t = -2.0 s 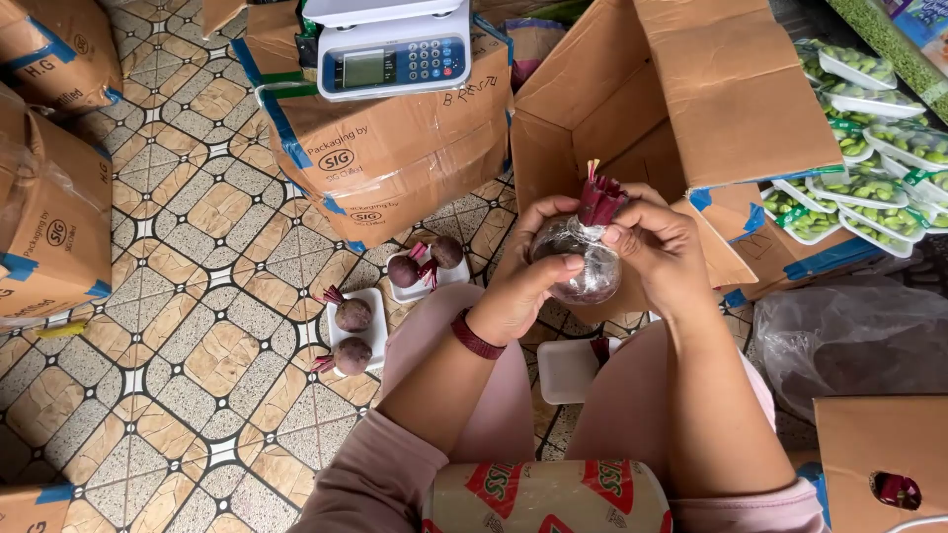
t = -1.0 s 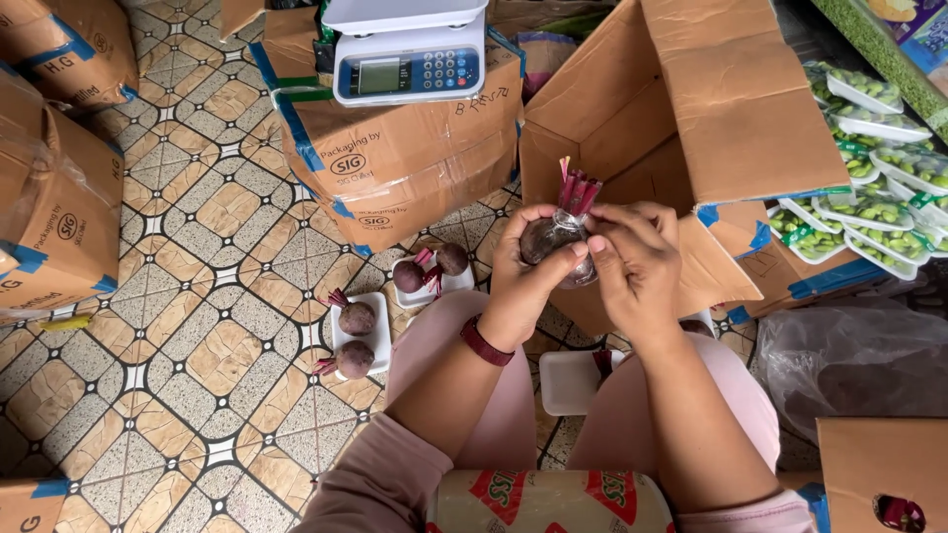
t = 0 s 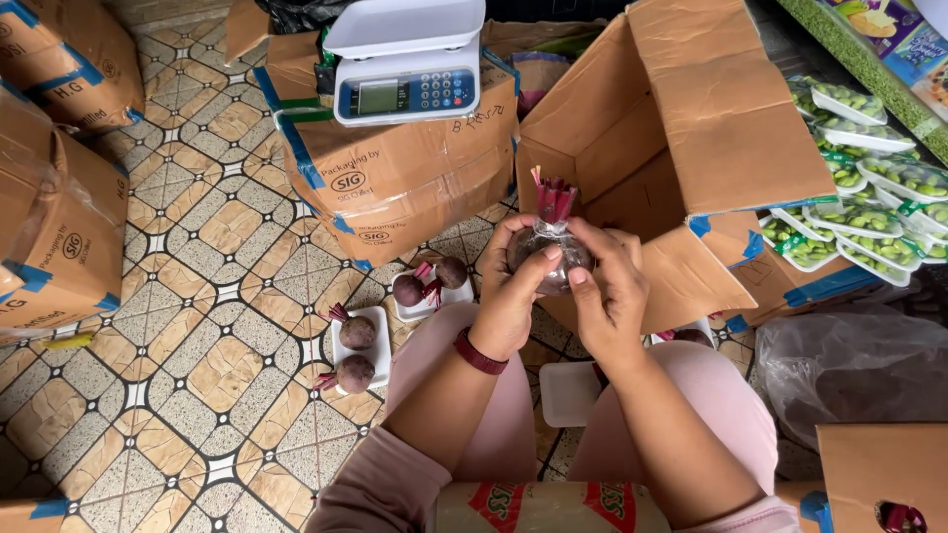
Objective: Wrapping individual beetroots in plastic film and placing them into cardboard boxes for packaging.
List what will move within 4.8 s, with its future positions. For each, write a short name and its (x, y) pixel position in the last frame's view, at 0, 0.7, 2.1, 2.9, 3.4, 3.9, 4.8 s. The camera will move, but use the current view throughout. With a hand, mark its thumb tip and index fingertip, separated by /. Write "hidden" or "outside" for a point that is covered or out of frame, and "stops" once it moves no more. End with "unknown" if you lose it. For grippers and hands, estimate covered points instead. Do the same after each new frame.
beetroot with red stalks: (548, 256) (545, 254) (563, 257) (568, 276) (564, 271) (566, 282) (560, 259)
left hand: (556, 248)/(536, 222) (546, 243)/(538, 220) (545, 242)/(551, 217) (563, 251)/(565, 236) (563, 262)/(563, 233) (564, 257)/(569, 238) (546, 239)/(553, 217)
right hand: (579, 267)/(572, 228) (566, 262)/(566, 219) (570, 268)/(598, 222) (603, 239)/(557, 232) (606, 246)/(554, 251) (598, 238)/(547, 264) (601, 243)/(565, 230)

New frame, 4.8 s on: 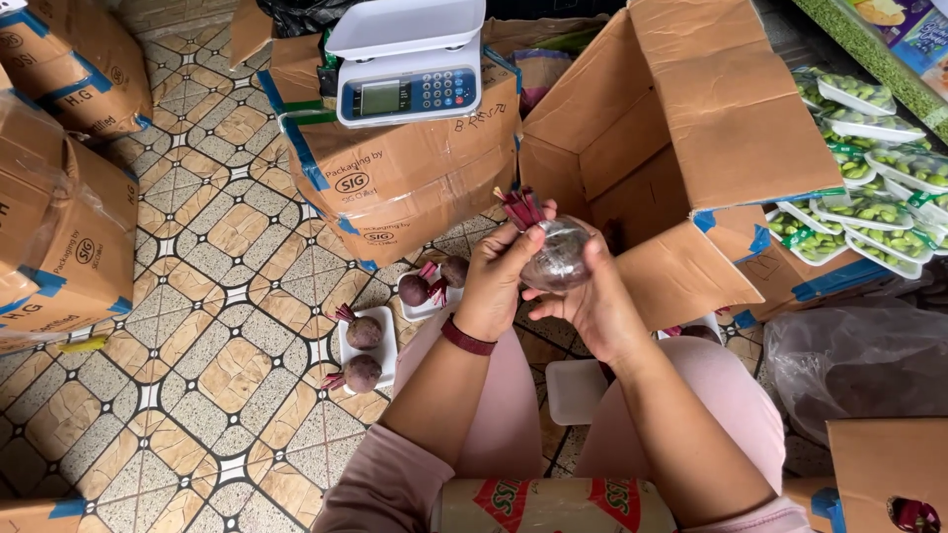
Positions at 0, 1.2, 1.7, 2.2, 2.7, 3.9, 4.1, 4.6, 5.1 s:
beetroot with red stalks: (557, 255) (564, 239) (588, 253) (563, 248) (548, 227) (544, 264) (545, 266) (575, 272) (575, 272)
left hand: (542, 235)/(549, 213) (590, 279)/(561, 214) (573, 257)/(575, 222) (562, 253)/(563, 230) (518, 220)/(557, 213) (557, 270)/(519, 276) (560, 269)/(517, 276) (556, 289)/(542, 289) (583, 232)/(579, 229)
right hand: (597, 237)/(562, 226) (636, 209)/(567, 225) (629, 209)/(568, 234) (609, 224)/(565, 251) (708, 209)/(678, 210) (689, 228)/(677, 220) (690, 228)/(680, 220) (693, 225)/(682, 220) (684, 232)/(675, 229)

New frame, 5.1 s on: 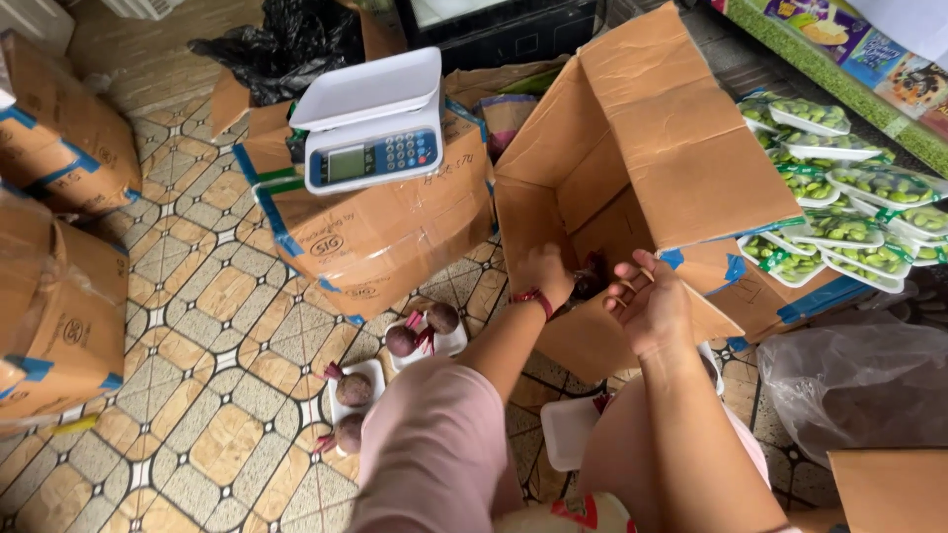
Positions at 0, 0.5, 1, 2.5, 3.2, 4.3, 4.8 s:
beetroot with red stalks: (604, 404) (604, 404) (604, 404) (560, 394) (566, 360) (596, 356) (594, 358)
roll of plastic film with red logos: (566, 518) outside outside (531, 500) outside outside outside
left hand: (556, 262)/(553, 258) outside/(593, 530) outside (502, 529)/(518, 517) outside outside outside
right hand: (650, 257)/(641, 255) (650, 267)/(638, 260) (589, 319)/(591, 318) (540, 391)/(542, 365) (567, 338)/(571, 307) (599, 332)/(600, 309) (594, 332)/(597, 311)

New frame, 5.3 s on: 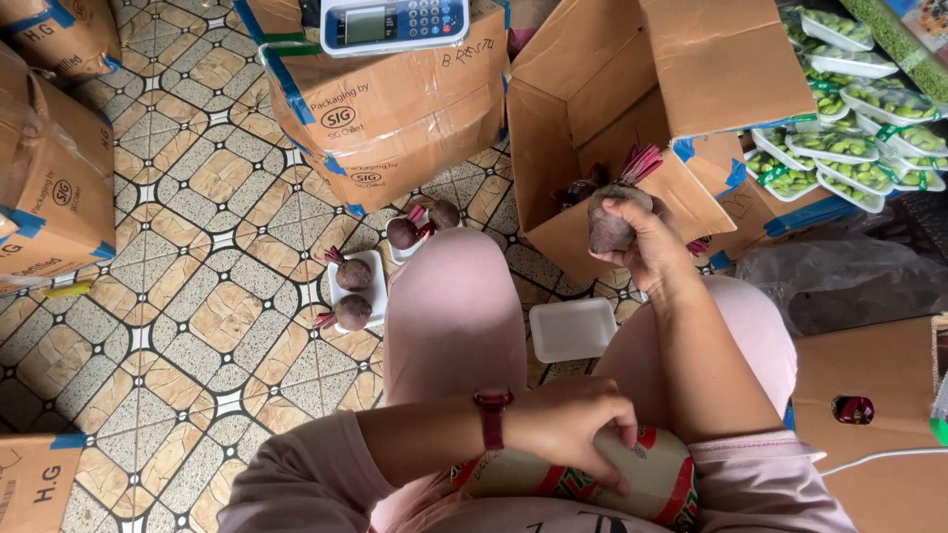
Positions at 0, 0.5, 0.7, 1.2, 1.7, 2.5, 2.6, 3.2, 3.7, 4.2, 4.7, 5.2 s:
roll of plastic film with red logos: (575, 469) (578, 469) (582, 461) (580, 460) (578, 459) (574, 457) (575, 457) (575, 456) (575, 461) (572, 462) (574, 421) (574, 422)
left hand: (619, 492)/(619, 441) (596, 477)/(587, 446) (553, 418)/(558, 404) (560, 408)/(558, 414) (558, 416)/(552, 412) (563, 422)/(559, 412) (560, 417)/(558, 415) (559, 403)/(554, 411) (552, 421)/(555, 404) (560, 396)/(555, 388) (569, 385)/(572, 383) (579, 391)/(575, 393)
right hand: (615, 205)/(617, 194) (610, 199)/(636, 194) (620, 203)/(630, 188) (621, 204)/(632, 189) (620, 204)/(631, 188) (616, 203)/(630, 187) (616, 204)/(629, 189) (614, 203)/(629, 187) (614, 204)/(627, 190) (610, 204)/(627, 189) (605, 207)/(608, 199) (600, 211)/(609, 203)

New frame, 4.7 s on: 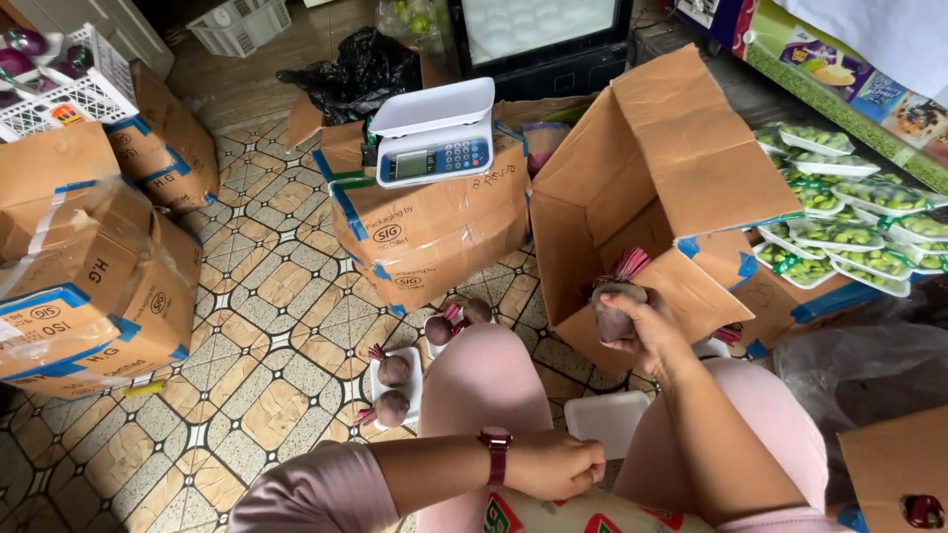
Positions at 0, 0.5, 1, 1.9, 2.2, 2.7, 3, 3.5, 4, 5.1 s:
roll of plastic film with red logos: (595, 517) (593, 516) (557, 491) (556, 495) (555, 492) (556, 495) (581, 507) outside stops
left hand: (588, 476)/(592, 474) (597, 481)/(594, 484) (601, 456)/(600, 464) (562, 463)/(558, 458) (556, 457)/(543, 472) (532, 476)/(555, 459) (526, 462)/(524, 459) (535, 442)/(544, 439) (550, 473)/(575, 473) (606, 468)/(611, 483)
right hand: (611, 298)/(616, 291) (607, 301)/(618, 294) (610, 300)/(617, 293) (607, 302)/(615, 297) (606, 302)/(611, 296) (602, 306)/(613, 299) (603, 302)/(611, 295) (591, 299)/(618, 294) (600, 306)/(607, 298) (598, 309)/(604, 302)

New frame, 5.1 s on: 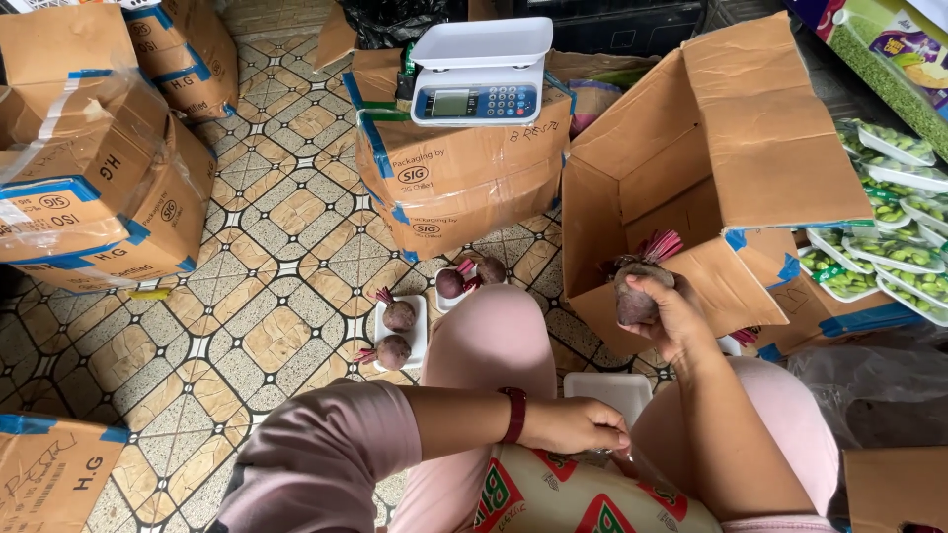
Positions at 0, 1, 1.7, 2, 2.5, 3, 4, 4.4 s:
beetroot with red stalks: (641, 295) (621, 415) (617, 428) (626, 428) (620, 418) (630, 427) (644, 458) (636, 446)
roll of plastic film with red logos: (595, 500) (605, 509) stops
left hand: (621, 441)/(622, 455) (639, 377)/(640, 384) (624, 383)/(624, 385) (632, 401)/(617, 376) (618, 375)/(626, 390) (627, 389)/(636, 398) (639, 431)/(659, 396) (630, 412)/(647, 391)
right hand: (637, 280)/(641, 273) (651, 403)/(618, 386) (663, 407)/(637, 412) (663, 413)/(639, 362) (676, 437)/(683, 439) (706, 413)/(698, 411) (663, 429)/(655, 411) (679, 421)/(656, 401)

